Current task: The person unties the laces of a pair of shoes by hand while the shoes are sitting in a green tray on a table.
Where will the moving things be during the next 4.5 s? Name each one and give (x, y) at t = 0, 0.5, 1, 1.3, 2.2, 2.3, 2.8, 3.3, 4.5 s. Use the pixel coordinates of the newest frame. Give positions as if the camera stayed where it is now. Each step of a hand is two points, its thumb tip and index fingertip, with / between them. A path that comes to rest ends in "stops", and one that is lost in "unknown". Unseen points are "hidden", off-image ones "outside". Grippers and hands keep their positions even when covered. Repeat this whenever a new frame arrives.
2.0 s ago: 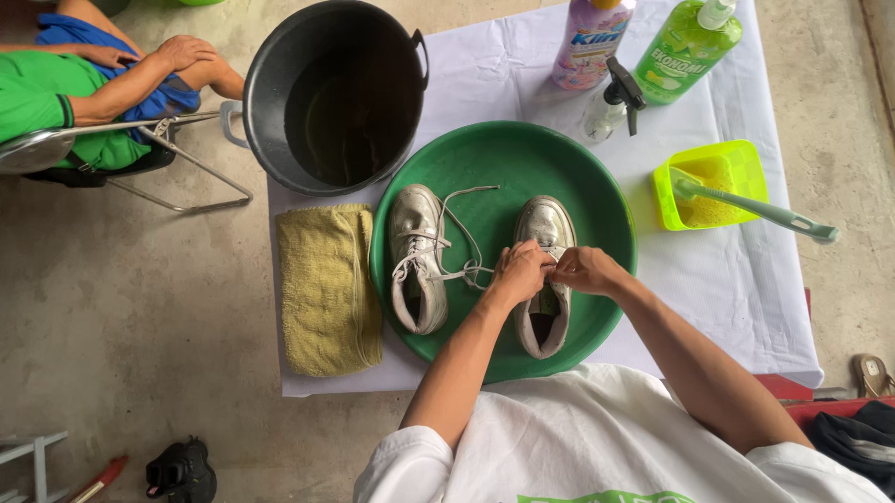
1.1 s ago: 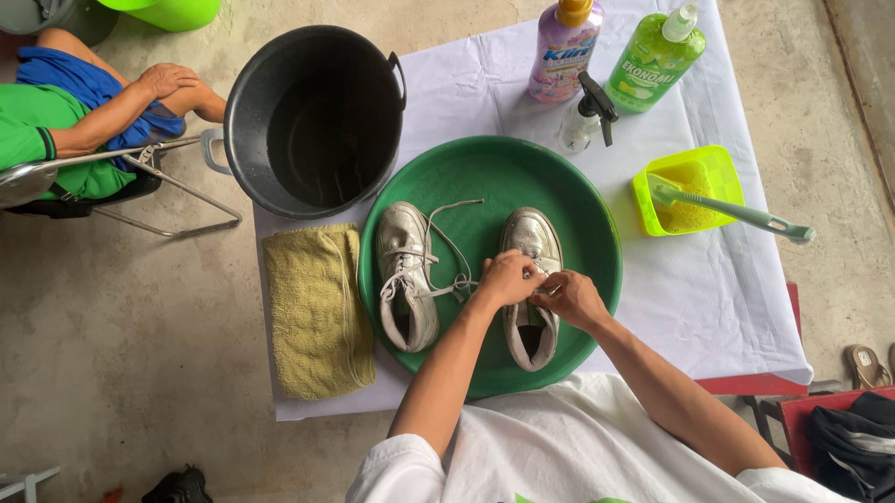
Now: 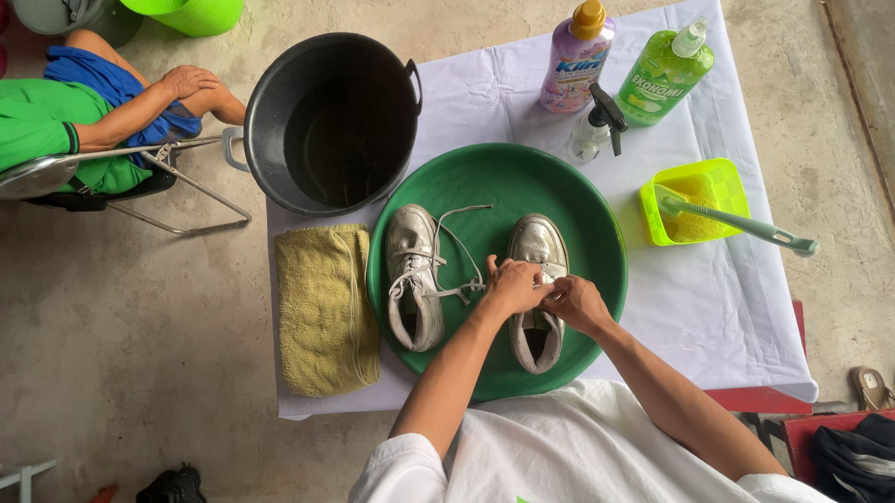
left hand: (549, 289)/(535, 287) (542, 280)/(539, 281) (547, 274)/(534, 265) (541, 291)/(541, 280) (563, 278)/(564, 257) (561, 278)/(562, 278) (549, 269)/(549, 272) (550, 283)/(553, 267) (538, 251)/(533, 255)

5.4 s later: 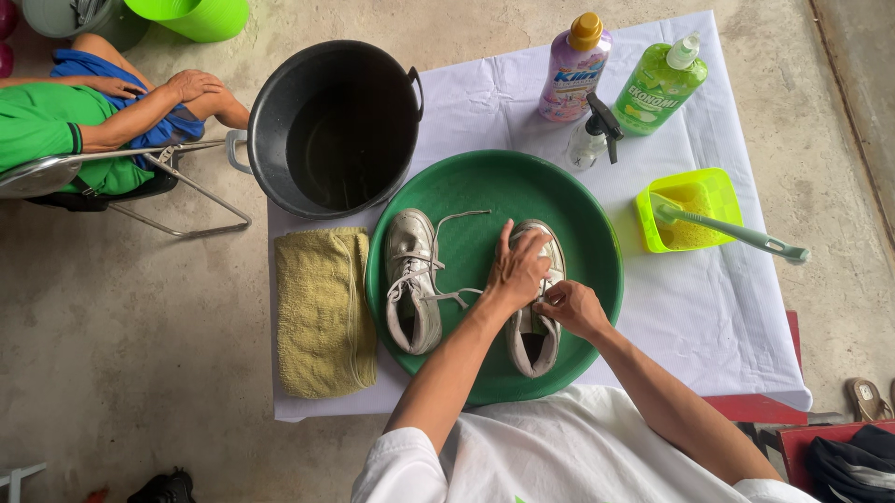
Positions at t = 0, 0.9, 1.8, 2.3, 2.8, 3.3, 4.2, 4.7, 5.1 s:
white lace-up sneaker: (534, 298) (534, 297) (534, 297) (535, 298) (535, 298) (533, 298) (531, 302) (517, 307) (517, 305)
left hand: (546, 271)/(542, 270) (550, 284)/(552, 286) (553, 266)/(545, 261) (549, 274)/(543, 261) (545, 283)/(547, 287) (537, 284)/(543, 281) (523, 318)/(508, 309) (508, 324)/(495, 315) (497, 310)/(491, 304)
right hand: (537, 308)/(550, 300) (548, 304)/(551, 296) (547, 305)/(553, 297) (547, 307)/(553, 301) (546, 309)/(551, 301) (546, 308)/(552, 299) (544, 297)/(548, 295) (562, 261)/(559, 268) (563, 278)/(563, 271)

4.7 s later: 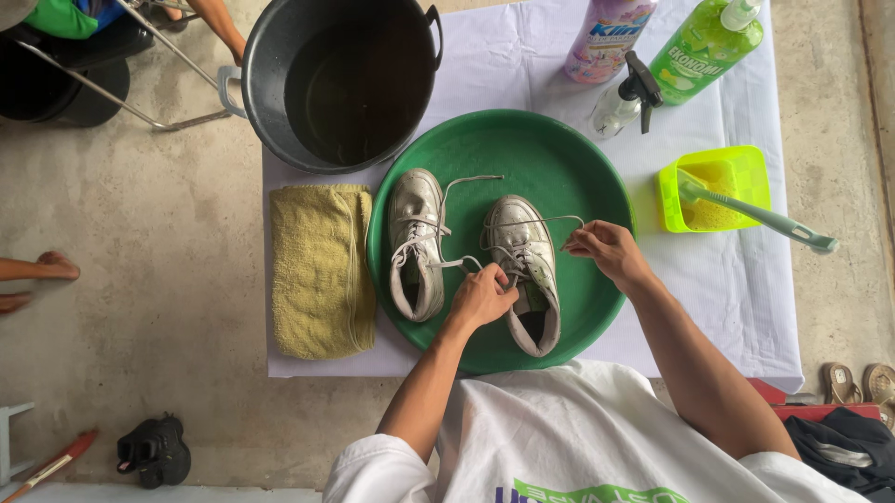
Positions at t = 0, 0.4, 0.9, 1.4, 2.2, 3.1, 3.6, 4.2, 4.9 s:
left hand: (516, 292)/(502, 282) (505, 278)/(498, 271) (518, 285)/(502, 280) (498, 291)/(486, 290) (515, 275)/(501, 274) (518, 268)/(511, 269) (504, 264)/(503, 268) (509, 265)/(503, 264) (514, 266)/(503, 267)
right hand: (578, 231)/(573, 238) (574, 249)/(575, 242) (531, 288)/(541, 260) (550, 276)/(555, 272) (532, 262)/(532, 259) (616, 215)/(624, 199) (551, 279)/(543, 259) (532, 283)/(530, 264) (536, 283)/(530, 269)

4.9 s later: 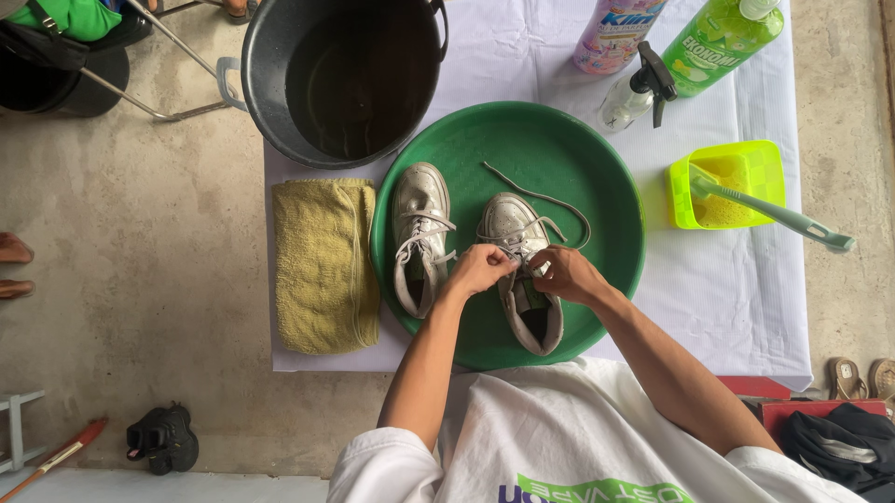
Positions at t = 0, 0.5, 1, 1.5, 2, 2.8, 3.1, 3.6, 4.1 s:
left hand: (516, 265)/(505, 266) (500, 260)/(494, 263) (515, 283)/(500, 268) stops
right hand: (538, 282)/(533, 268) (537, 283)/(532, 267) (514, 267)/(501, 250) (501, 263)/(503, 260) (505, 250)/(501, 243) (501, 256)/(506, 253) (501, 254)/(502, 250) (501, 263)/(502, 260) (505, 235)/(509, 229)

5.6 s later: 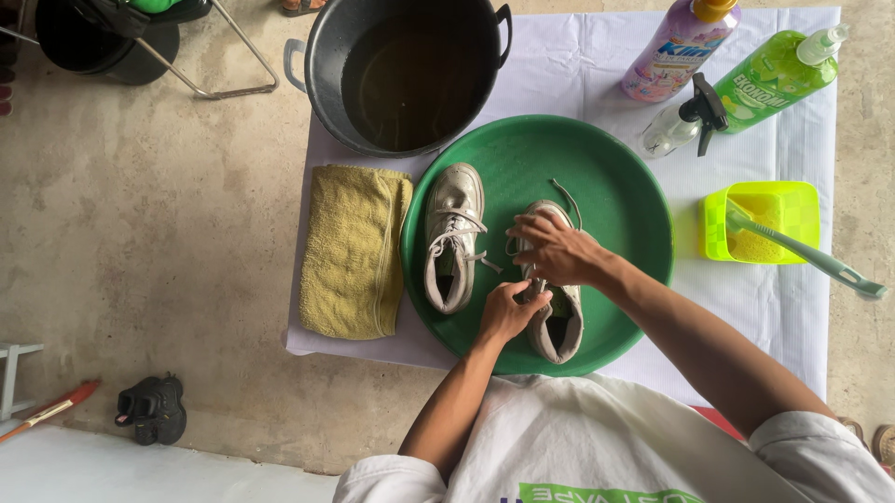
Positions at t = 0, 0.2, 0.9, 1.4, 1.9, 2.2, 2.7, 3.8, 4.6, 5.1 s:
right hand: (532, 280)/(512, 264) (538, 281)/(529, 280) (548, 245)/(547, 244) (540, 273)/(524, 267) (540, 259)/(544, 258) (552, 233)/(555, 231) (544, 279)/(539, 277) (538, 256)/(525, 236) (533, 267)/(538, 263) (538, 258)/(539, 252)

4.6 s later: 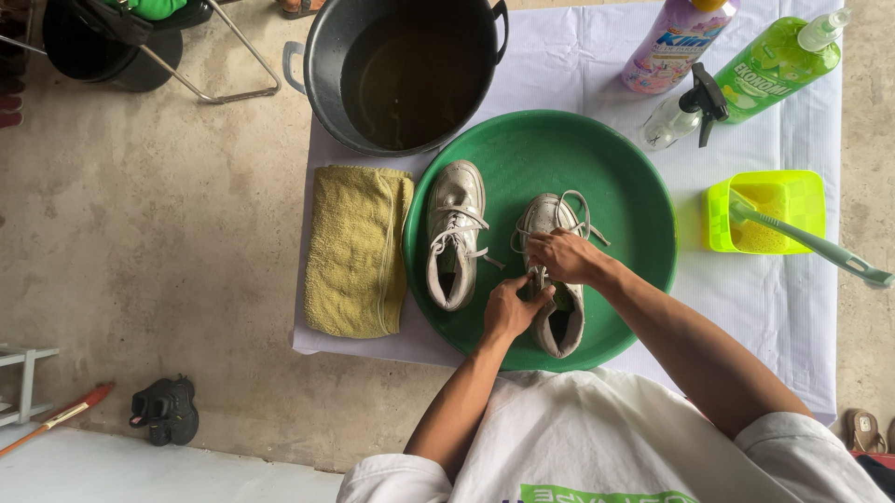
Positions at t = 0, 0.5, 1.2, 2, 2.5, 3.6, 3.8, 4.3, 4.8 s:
left hand: (554, 291)/(532, 275) (553, 289)/(529, 271) (548, 286)/(525, 272) (534, 282)/(521, 283) (531, 266)/(523, 267) (540, 297)/(521, 264) (545, 295)/(524, 265) (541, 279)/(524, 278) (535, 281)/(527, 278)
right hand: (535, 263)/(539, 258) (540, 254)/(541, 248) (541, 251)/(547, 229) (573, 279)/(580, 284) (561, 283)/(559, 271) (520, 257)/(529, 251) (511, 257)/(521, 252) (551, 259)/(561, 252) (564, 278)/(580, 277)

